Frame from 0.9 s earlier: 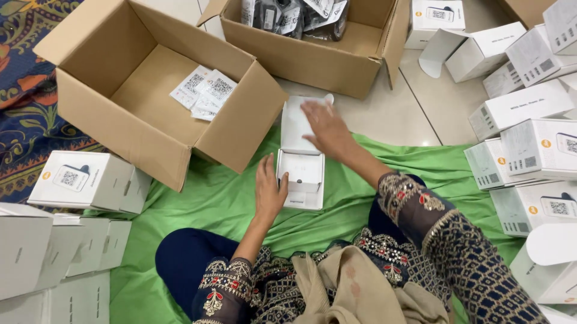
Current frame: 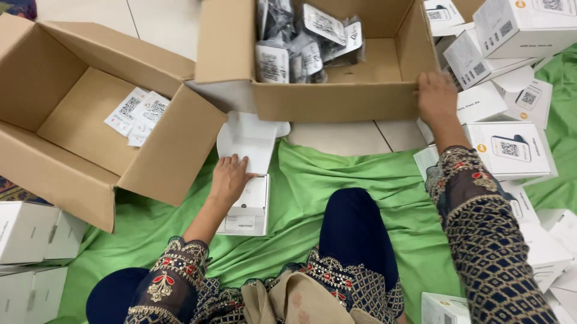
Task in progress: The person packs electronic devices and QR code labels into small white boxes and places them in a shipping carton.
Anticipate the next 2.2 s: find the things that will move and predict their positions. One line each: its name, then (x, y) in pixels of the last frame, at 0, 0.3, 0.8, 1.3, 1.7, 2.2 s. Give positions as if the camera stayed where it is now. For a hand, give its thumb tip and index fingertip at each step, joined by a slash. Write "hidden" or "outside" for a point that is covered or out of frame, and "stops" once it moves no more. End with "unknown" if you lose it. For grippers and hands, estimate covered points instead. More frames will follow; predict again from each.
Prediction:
plastic-wrapped QR code device: (272, 65) (272, 65) (286, 42) (256, 170) (233, 230) (245, 236)
cardboard carton of bagged devices: (335, 61) (362, 75) stops
small white box with open lid: (245, 184) (248, 179) (250, 182) (252, 207) (257, 180) (257, 180)
left hand: (254, 174)/(245, 157) (257, 171)/(245, 155) (258, 172)/(248, 161) (250, 177)/(241, 176) (214, 199)/(227, 194) (226, 202)/(229, 205)
right hand: (414, 89)/(423, 85) (357, 67)/(372, 46) (289, 74)/(302, 43) (279, 174)/(275, 167) (254, 225)/(257, 223) (257, 223)/(269, 229)

